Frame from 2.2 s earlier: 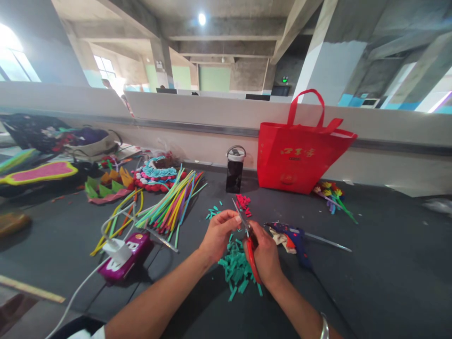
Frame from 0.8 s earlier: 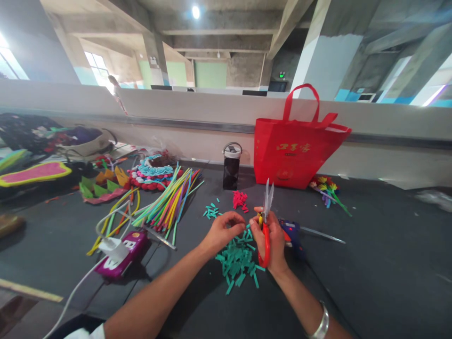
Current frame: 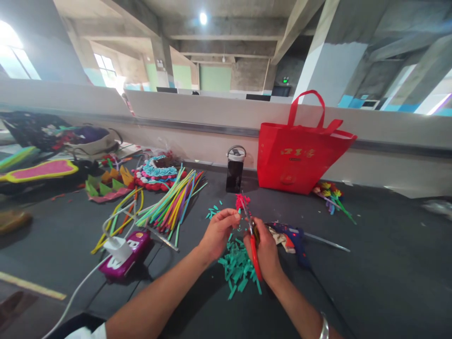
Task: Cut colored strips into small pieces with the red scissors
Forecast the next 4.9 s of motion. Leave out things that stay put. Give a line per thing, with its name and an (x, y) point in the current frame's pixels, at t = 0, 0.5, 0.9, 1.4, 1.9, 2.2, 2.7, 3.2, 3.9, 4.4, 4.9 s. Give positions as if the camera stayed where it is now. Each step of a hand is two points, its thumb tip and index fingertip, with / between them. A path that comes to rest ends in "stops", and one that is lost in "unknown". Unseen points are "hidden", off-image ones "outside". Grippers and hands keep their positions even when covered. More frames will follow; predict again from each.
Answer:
short teal strip: (239, 212) (238, 215) (239, 215) (238, 216) (238, 215) (239, 216) (238, 215) (239, 214) (225, 203) (237, 214) (237, 214)
left hand: (241, 217)/(239, 219) (241, 218)/(239, 221) (241, 218)/(240, 220) (241, 219)/(239, 221) (240, 218)/(239, 221) (240, 219)/(239, 220) (240, 218)/(238, 220) (240, 218)/(239, 220) (226, 208)/(225, 209) (240, 220)/(240, 221) (240, 220)/(240, 221)

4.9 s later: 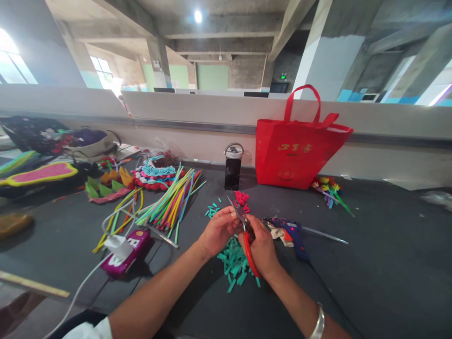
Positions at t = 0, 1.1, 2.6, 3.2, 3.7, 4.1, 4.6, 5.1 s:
red-handled scissors: (245, 232) (252, 228) (259, 225) stops
left hand: (237, 216)/(238, 217) (238, 215)/(238, 217) (241, 219)/(243, 219) (225, 213)/(229, 205) (222, 214)/(225, 214) (222, 200)/(226, 195) (234, 198)/(235, 200) (239, 216)/(240, 222)
right hand: (245, 233)/(242, 217) (248, 227)/(246, 218) (252, 223)/(250, 214) (254, 221)/(254, 212) stops

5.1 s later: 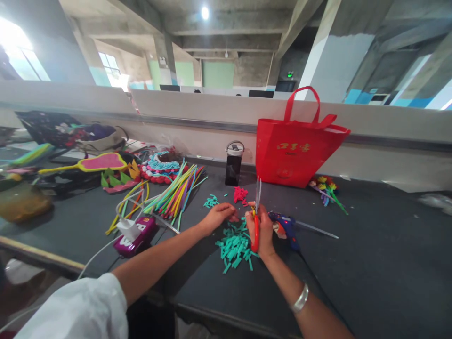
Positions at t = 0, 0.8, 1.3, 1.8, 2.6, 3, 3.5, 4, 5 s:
short teal strip: hidden hidden hidden hidden (248, 215) (246, 217) (243, 219) (243, 218) (234, 203)
left hand: (236, 207)/(237, 213) (223, 192)/(227, 190) (233, 215)/(234, 218) (250, 207)/(248, 211) (251, 215)/(252, 224) (246, 219)/(246, 219) (239, 223)/(239, 226) (237, 222)/(239, 225) (234, 210)/(234, 210)

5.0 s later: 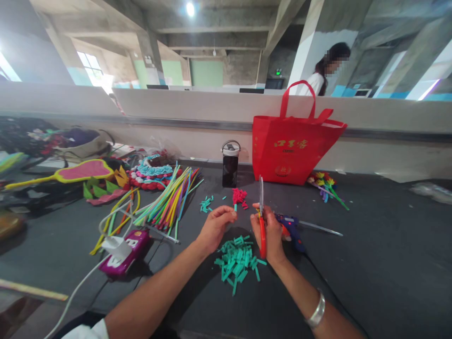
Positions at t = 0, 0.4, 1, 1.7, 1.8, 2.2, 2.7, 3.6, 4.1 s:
red-handled scissors: (262, 218) (244, 228) (242, 229) (243, 229) (243, 229) (250, 225) (261, 221) (247, 227) (241, 231)
short teal strip: (235, 208) (232, 209) (233, 209) (232, 209) (232, 209) (234, 207) (244, 224) (233, 206) (233, 210)
left hand: (236, 216)/(236, 216) (235, 213)/(234, 213) (235, 214)/(234, 213) (234, 213)/(233, 213) (234, 214)/(233, 213) (234, 214)/(234, 215) (242, 229)/(243, 231) (233, 212)/(233, 214) (234, 212)/(233, 216)
right hand: (254, 217)/(254, 208) (245, 228)/(240, 212) (245, 229)/(238, 217) (245, 228)/(238, 216) (245, 228)/(238, 217) (246, 223)/(243, 216) (249, 219)/(251, 209) (243, 223)/(243, 211) (243, 230)/(239, 216)

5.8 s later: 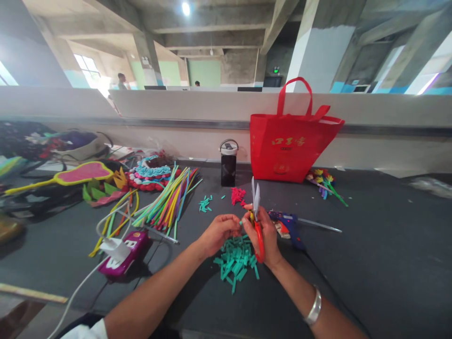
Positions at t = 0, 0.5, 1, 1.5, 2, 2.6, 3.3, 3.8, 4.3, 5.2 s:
red-handled scissors: (257, 221) (257, 218) (250, 222) (240, 229) (241, 229) (245, 227) (255, 223) (258, 219) (260, 219) (254, 221)
short teal strip: (241, 222) (242, 221) (231, 206) (228, 208) (230, 209) (230, 207) (241, 220) (221, 202) hidden hidden
left hand: (240, 228)/(240, 228) (242, 223)/(241, 224) (232, 213)/(231, 212) (232, 212)/(230, 213) (233, 212)/(231, 213) (231, 210)/(232, 212) (242, 221)/(241, 227) (220, 207)/(218, 209) (236, 227)/(237, 226) (237, 224)/(239, 226)
right hand: (247, 221)/(246, 209) (249, 219)/(247, 208) (247, 221)/(245, 208) (243, 230)/(237, 214) (244, 230)/(236, 219) (244, 226)/(238, 217) (247, 221)/(246, 209) (251, 217)/(251, 207) (252, 216)/(251, 207) (246, 218)/(245, 208)

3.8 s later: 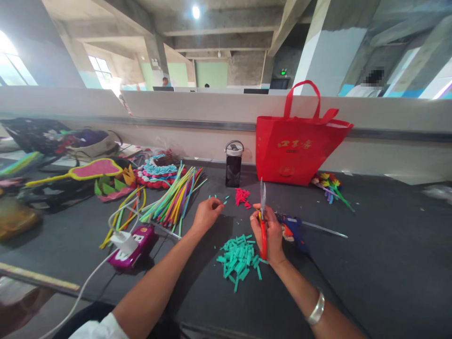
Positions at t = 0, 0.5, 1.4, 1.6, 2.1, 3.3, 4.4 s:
red-handled scissors: (263, 219) (264, 219) (259, 221) (260, 220) (256, 222) (243, 227) (260, 222)
short teal strip: hidden hidden (245, 225) (243, 219) (244, 221) (233, 207) (245, 221)
left hand: (224, 207)/(222, 208) (240, 227)/(241, 226) (242, 223)/(243, 226) (240, 218)/(242, 221) (246, 225)/(244, 225) (235, 210)/(234, 210) (245, 226)/(244, 229)
right hand: (256, 217)/(255, 208) (257, 216)/(256, 207) (250, 218)/(250, 208) (250, 218)/(251, 208) (250, 220)/(248, 209) (247, 229)/(241, 216) (249, 222)/(249, 210)

